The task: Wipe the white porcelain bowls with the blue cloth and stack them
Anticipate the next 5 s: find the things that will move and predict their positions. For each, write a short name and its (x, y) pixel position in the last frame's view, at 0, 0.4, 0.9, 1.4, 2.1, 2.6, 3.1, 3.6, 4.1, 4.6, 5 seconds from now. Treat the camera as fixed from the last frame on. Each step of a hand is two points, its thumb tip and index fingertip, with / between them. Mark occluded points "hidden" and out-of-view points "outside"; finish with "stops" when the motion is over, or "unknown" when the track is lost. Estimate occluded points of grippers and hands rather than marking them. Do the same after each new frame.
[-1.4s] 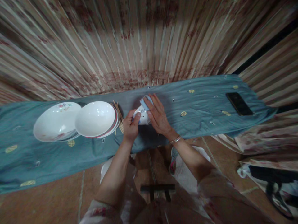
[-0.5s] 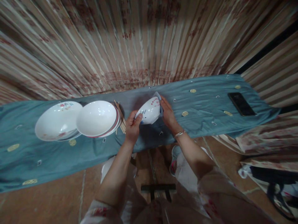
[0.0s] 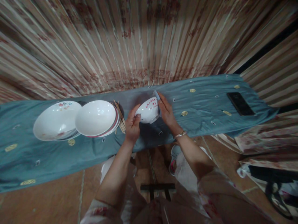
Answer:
blue cloth: (157, 97) (151, 99) (155, 99) (157, 101) (159, 96) (157, 95) (148, 98) (151, 98) (157, 102) (158, 103) (158, 96)
left hand: (141, 113)/(140, 106) (140, 111)/(142, 115) (140, 111)/(140, 118) (137, 111)/(138, 117) (139, 112)/(142, 114) (139, 113)/(141, 110) stops
right hand: (159, 101)/(155, 92) (154, 105)/(148, 95) (158, 100)/(152, 96) (157, 101)/(152, 98) (161, 96)/(156, 93) (160, 98)/(155, 92) (150, 109)/(146, 95) (154, 106)/(150, 93) (158, 101)/(152, 98) (158, 100)/(153, 96) (159, 99)/(155, 92)

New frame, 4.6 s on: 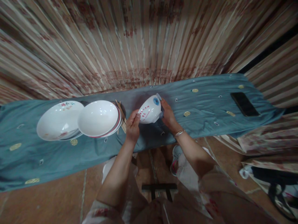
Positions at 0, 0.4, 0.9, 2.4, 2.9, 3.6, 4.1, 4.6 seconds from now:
white bowl with blue flower: (150, 110) (152, 110) (150, 112) (148, 110) (148, 111) (149, 111) (144, 108) (144, 109)
blue cloth: (161, 103) (160, 96) (154, 97) hidden (156, 98) (156, 98) (155, 100) (157, 108)
left hand: (140, 113)/(142, 112) (142, 114)/(144, 110) (142, 113)/(144, 110) (137, 112)/(138, 108) (140, 112)/(142, 110) (141, 112)/(143, 117) (134, 108)/(137, 109) (132, 109)/(137, 104)
right hand: (161, 100)/(155, 96) (162, 99)/(158, 92) (157, 106)/(152, 93) unknown

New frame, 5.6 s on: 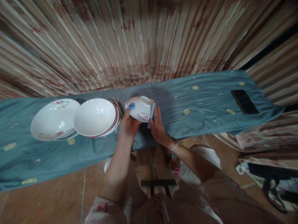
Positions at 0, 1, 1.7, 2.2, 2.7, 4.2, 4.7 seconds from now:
white bowl with blue flower: (139, 109) (142, 107) (147, 104) (152, 104) (151, 107) (152, 108) (149, 109)
blue cloth: (152, 113) (140, 114) (138, 111) (140, 107) (145, 102) hidden hidden
left hand: (129, 106)/(133, 102) (133, 107)/(137, 106) (129, 107)/(142, 103) (133, 105)/(144, 103) (142, 109)/(145, 110) (139, 109)/(143, 111) (136, 107)/(142, 107)
right hand: (151, 120)/(154, 106) (145, 125)/(137, 117) (143, 121)/(134, 113) (143, 116)/(138, 105) (146, 112)/(142, 99) unknown

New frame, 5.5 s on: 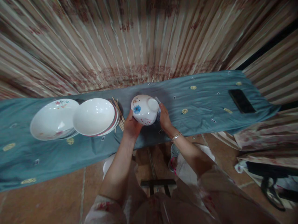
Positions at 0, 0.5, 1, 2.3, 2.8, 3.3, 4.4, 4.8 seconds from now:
blue cloth: (159, 106) (155, 109) (148, 112) (148, 103) (154, 100) (156, 101) (154, 109) (149, 113)
left hand: (132, 109)/(137, 103) (129, 108)/(134, 101) (129, 108)/(134, 100) (137, 107)/(142, 102) (139, 107)/(143, 104) unknown
right hand: (160, 103)/(155, 100) (153, 114)/(155, 103) (147, 123)/(147, 109) (149, 111)/(145, 100) (156, 104)/(152, 95) (156, 105)/(155, 95) (152, 117)/(156, 104) (148, 123)/(150, 109)

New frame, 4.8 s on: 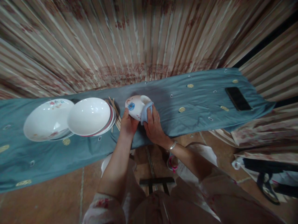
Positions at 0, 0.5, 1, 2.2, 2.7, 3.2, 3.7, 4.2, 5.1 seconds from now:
white bowl with blue flower: (138, 108) (140, 106) (141, 107) (142, 107) (142, 107) (143, 107) (143, 107) (144, 107) (152, 107)
blue cloth: (146, 112) (142, 111) (145, 105) (153, 104) (152, 108) (151, 105) (153, 104) (155, 106) (167, 109)
left hand: (127, 105)/(131, 99) (129, 105)/(134, 100) (133, 105)/(138, 101) (132, 105)/(137, 102) (132, 104)/(137, 102) (134, 105)/(139, 103) (135, 105)/(139, 104) (135, 104)/(139, 104) (143, 105)/(147, 107)
right hand: (145, 122)/(146, 108) (144, 121)/(139, 109) (144, 114)/(143, 100) (152, 111)/(152, 103) (151, 115)/(150, 105) (151, 114)/(150, 101) (151, 110)/(153, 100) (153, 111)/(153, 106) (162, 110)/(161, 99)

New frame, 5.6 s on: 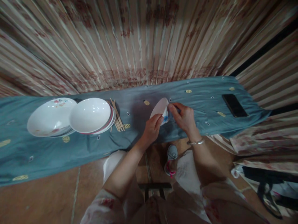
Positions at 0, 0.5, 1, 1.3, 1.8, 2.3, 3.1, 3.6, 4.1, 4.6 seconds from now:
white bowl with blue flower: (160, 112) (163, 113) (174, 96) (177, 92) stops
blue cloth: (177, 110) (180, 110) (183, 111) (181, 106) (177, 105) (177, 109) (129, 125) (115, 131) (116, 130) (131, 126)
plain white porcelain bowl: (90, 115) (90, 115) (90, 115) (90, 115) (90, 115) (90, 115) (90, 115) (92, 116) (93, 116) (105, 105)
left hand: (165, 117)/(166, 121) (175, 126)/(173, 125) (167, 111)/(160, 101) (174, 108)/(167, 99) (176, 104)/(169, 96) (173, 108)/(167, 99) (119, 121)/(106, 104) (78, 122)/(69, 120) unknown
right hand: (169, 105)/(168, 107) (174, 113)/(174, 116) (185, 100)/(182, 103) (183, 98)/(182, 99) (181, 95)/(179, 97) (177, 99)/(177, 106) (124, 118)/(120, 108) (110, 124)/(105, 106) (110, 121)/(107, 103) (126, 116)/(124, 96)

